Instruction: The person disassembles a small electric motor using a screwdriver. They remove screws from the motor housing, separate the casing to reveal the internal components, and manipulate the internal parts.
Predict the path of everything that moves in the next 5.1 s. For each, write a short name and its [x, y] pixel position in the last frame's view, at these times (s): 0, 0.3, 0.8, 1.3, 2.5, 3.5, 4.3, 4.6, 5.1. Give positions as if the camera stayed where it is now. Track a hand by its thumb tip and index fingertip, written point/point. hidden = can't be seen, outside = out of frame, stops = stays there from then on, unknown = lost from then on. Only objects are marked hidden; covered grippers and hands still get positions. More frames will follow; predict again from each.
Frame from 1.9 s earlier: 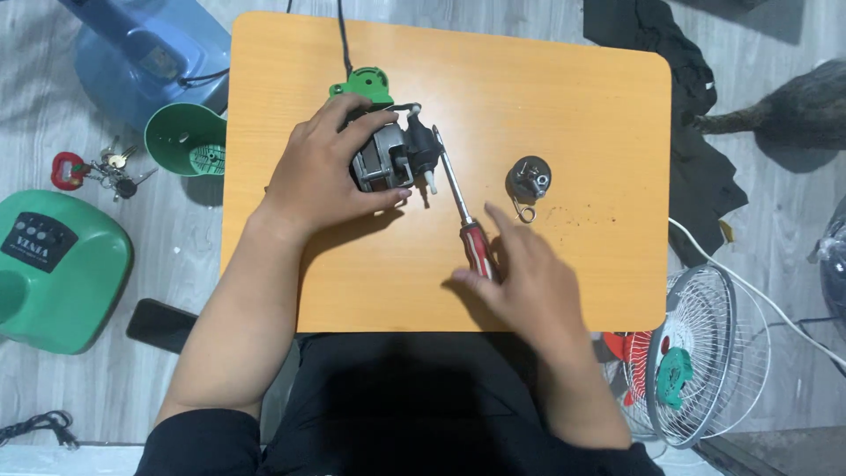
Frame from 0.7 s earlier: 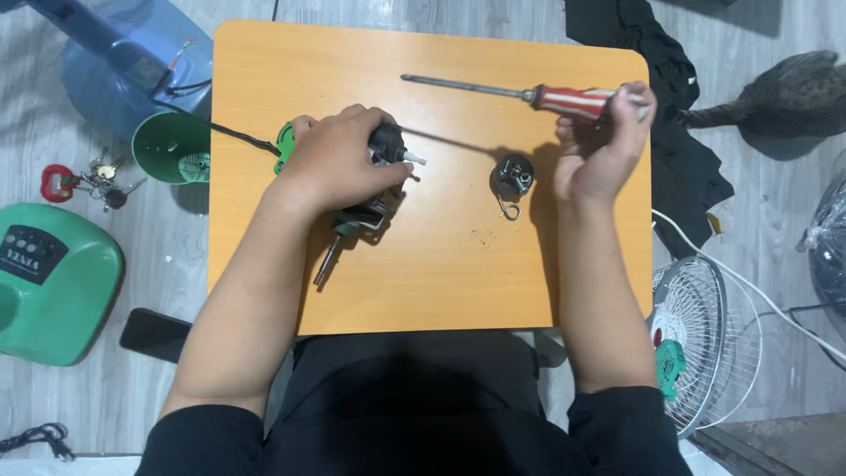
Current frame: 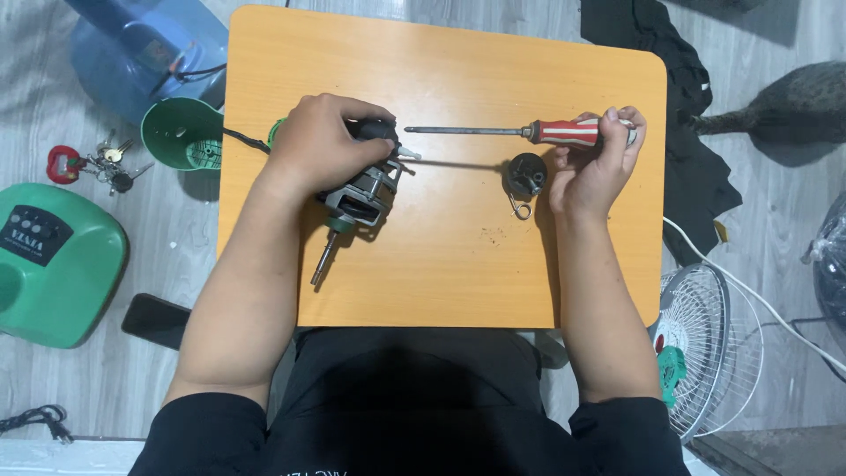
electric fan motor with green bracket and cable: [362, 185] [364, 186] [365, 186] [364, 185] [362, 187] [361, 200] [341, 212] [335, 214] [336, 216]
screwdriver with stars-and-stripes handle: [531, 132] [524, 131] [522, 131] [521, 131] [522, 133] [545, 133] [537, 151] [523, 158] [528, 153]
left hand: [386, 150]/[389, 122] [388, 149]/[392, 121] [388, 151]/[392, 122] [388, 151]/[389, 120] [388, 153]/[390, 122] [391, 181]/[405, 146] [334, 243]/[351, 180] [327, 237]/[355, 184] [332, 263]/[350, 211]
right hand: [619, 107]/[628, 113] [608, 108]/[617, 115] [607, 107]/[616, 114] [609, 109]/[616, 115] [617, 118]/[629, 117] [643, 120]/[644, 116] [625, 130]/[630, 113] [613, 132]/[619, 112] [616, 131]/[620, 115]

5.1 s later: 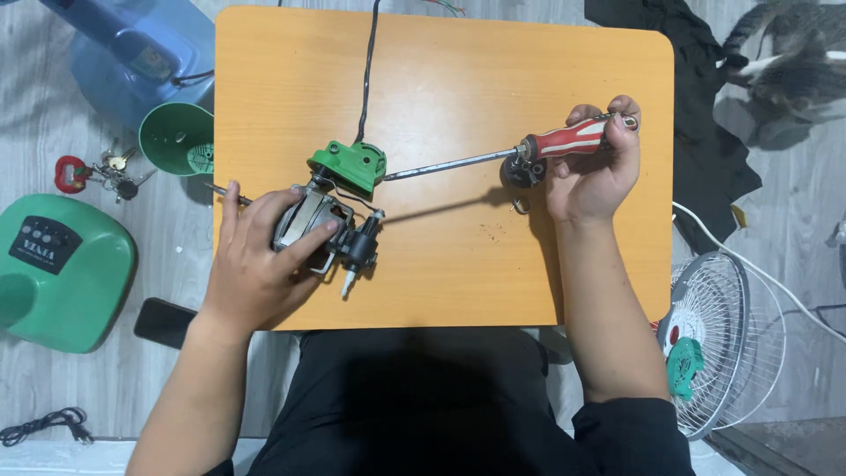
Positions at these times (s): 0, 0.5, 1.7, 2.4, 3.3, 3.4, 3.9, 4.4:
electric fan motor with green bracket and cable: [321, 225] [282, 130] [315, 134] [312, 136] stops
screwdriver with stars-and-stripes handle: [522, 149] [545, 147] [518, 150] [514, 151] [513, 156] stops
left hand: [322, 271]/[334, 221] [294, 194]/[230, 73] [323, 179]/[277, 92] [319, 180]/[282, 92] [318, 181]/[284, 99] stops
right hand: [616, 124]/[620, 106] [637, 127]/[641, 112] [628, 144]/[644, 121] [623, 140]/[636, 117] [623, 143]/[637, 123] [621, 144]/[638, 124] [615, 155]/[643, 136] [623, 152]/[643, 132]

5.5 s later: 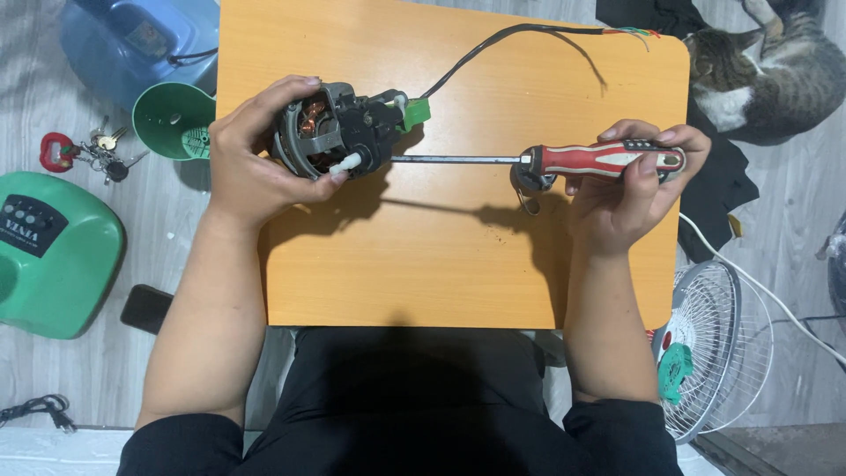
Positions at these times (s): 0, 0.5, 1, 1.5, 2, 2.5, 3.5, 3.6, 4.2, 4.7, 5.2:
electric fan motor with green bracket and cable: [338, 130] [340, 133] [338, 136] [335, 134] [336, 131] [338, 129] [335, 125] [335, 125] [332, 116] stops
screwdriver with stars-and-stripes handle: [533, 160] [534, 172] [524, 130] [522, 118] [528, 109] [531, 103] [536, 124] [537, 129] [539, 106] [525, 112] [529, 119]
left hand: [339, 170]/[315, 85] [341, 177]/[319, 89] [338, 179]/[318, 93] [337, 177]/[315, 91] [339, 177]/[315, 88] [340, 173]/[316, 86] [340, 169]/[313, 80] [339, 172]/[314, 82] [331, 148]/[298, 65] [331, 142]/[300, 60] [332, 149]/[301, 65]
right hand: [648, 155]/[670, 139] [621, 214]/[672, 180] [609, 139]/[713, 45] [641, 55]/[702, 27] [656, 32]/[705, 11] [656, 25]/outside [634, 124]/[716, 49] [626, 127]/[718, 74] [694, 56]/[709, 34] [782, 141]/[678, 50] [693, 148]/[723, 53]

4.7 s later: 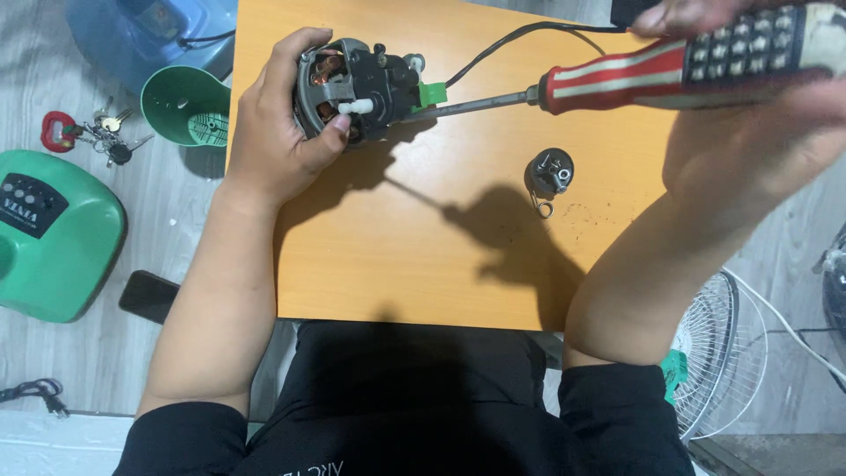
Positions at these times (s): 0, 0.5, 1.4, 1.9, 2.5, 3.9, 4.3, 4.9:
electric fan motor with green bracket and cable: [356, 91] [353, 92] [355, 94] [355, 94] [355, 96] [359, 102] [366, 118] [396, 161]
screwdriver with stars-and-stripes handle: [558, 90] [557, 101] [561, 85] [561, 96] [560, 90] [604, 110] [696, 132] [696, 125]
small metal screw: hidden hidden hidden hidden hidden [420, 130] [557, 163] [565, 161]
left hand: [352, 120]/[324, 35] [352, 128]/[324, 40] [352, 127]/[324, 40] [352, 128]/[326, 42] [353, 127]/[324, 42] [351, 135]/[329, 49] [369, 167]/[338, 67] [380, 198]/[400, 121]
right hand: [832, 116]/[721, 27] [725, 132]/[768, 31] [655, 114]/[779, 23] [642, 117]/[745, 23] [663, 99]/outside [713, 134]/[812, 75] [799, 117]/[794, 123] [774, 96]/[780, 93]

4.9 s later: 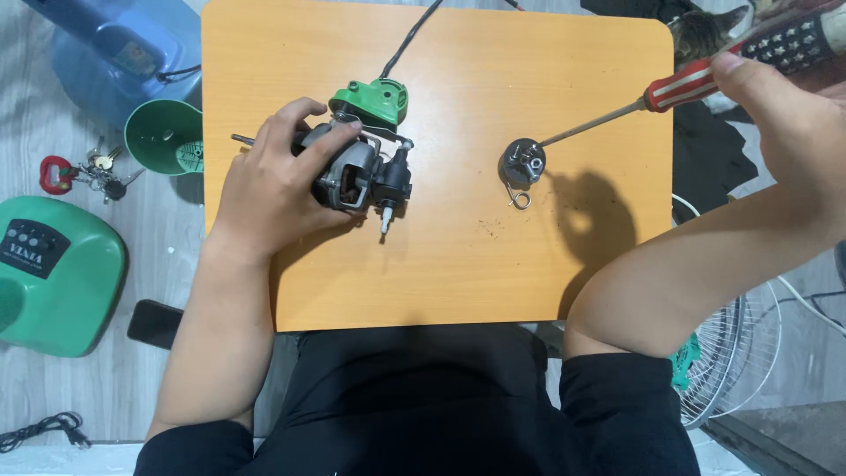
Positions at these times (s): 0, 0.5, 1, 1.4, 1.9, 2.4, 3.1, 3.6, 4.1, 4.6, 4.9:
electric fan motor with green bracket and cable: [349, 165] [365, 159] [365, 159] [365, 159] [365, 159] [369, 164] [353, 158] [379, 198] [370, 200] [364, 200] [362, 204]
screwdriver with stars-and-stripes handle: [658, 97] [648, 96] [668, 93] [661, 88] [677, 87] [675, 70] [546, 175] [529, 199] [520, 215] [520, 218] [524, 211]
left hand: [351, 202]/[357, 125] [409, 210]/[388, 121] [527, 154]/[519, 114] [522, 143]/[515, 137] [507, 148]/[507, 121] [364, 217]/[394, 131] [388, 201]/[350, 91] [398, 255]/[378, 165] [393, 255]/[389, 164] [392, 250]/[388, 168] [389, 253]/[392, 175]
right hand: [732, 60]/[738, 55] [712, 44]/[755, 27] [753, 41]/[805, 21] [745, 34]/[785, 13] [768, 38]/[802, 20] [791, 95]/[780, 75] [632, 190]/[641, 193] [608, 207]/[621, 212] [594, 210]/[609, 213] [595, 228]/[610, 212] [572, 239]/[600, 228]

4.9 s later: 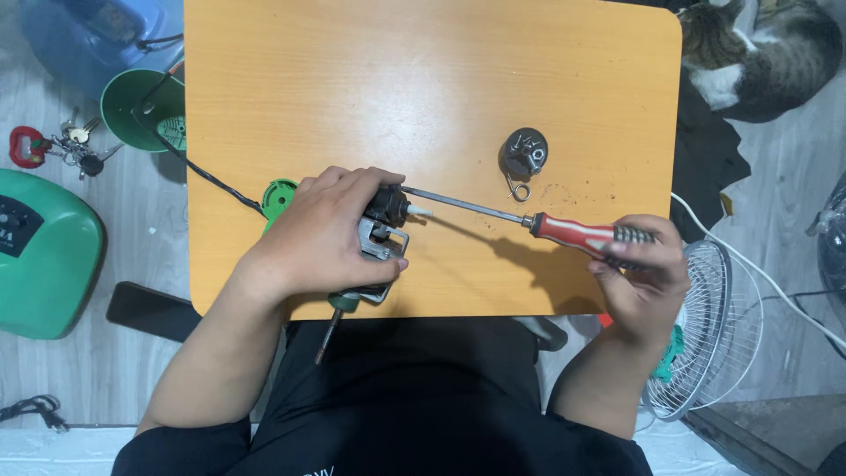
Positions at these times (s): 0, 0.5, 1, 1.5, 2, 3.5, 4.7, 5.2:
electric fan motor with green bracket and cable: [371, 238] [373, 239] [372, 240] [373, 241] [373, 240] [373, 241] [366, 258] [368, 259]
screwdriver with stars-and-stripes handle: [535, 223] [540, 223] [544, 228] [544, 242] [543, 235] [542, 238] [510, 218] [512, 219]
left hand: [394, 268]/[400, 181] [400, 269]/[398, 179] [399, 270]/[402, 185] [398, 269]/[403, 186] [398, 269]/[401, 186] [401, 264]/[405, 191] [392, 232]/[412, 192] [389, 234]/[408, 174]
right hand: [583, 257]/[614, 250] [627, 251]/[639, 218] [616, 250]/[650, 216] [601, 288]/[680, 266] [623, 281]/[646, 252] [601, 296]/[625, 284] [478, 260]/[482, 246] [412, 249]/[414, 183]

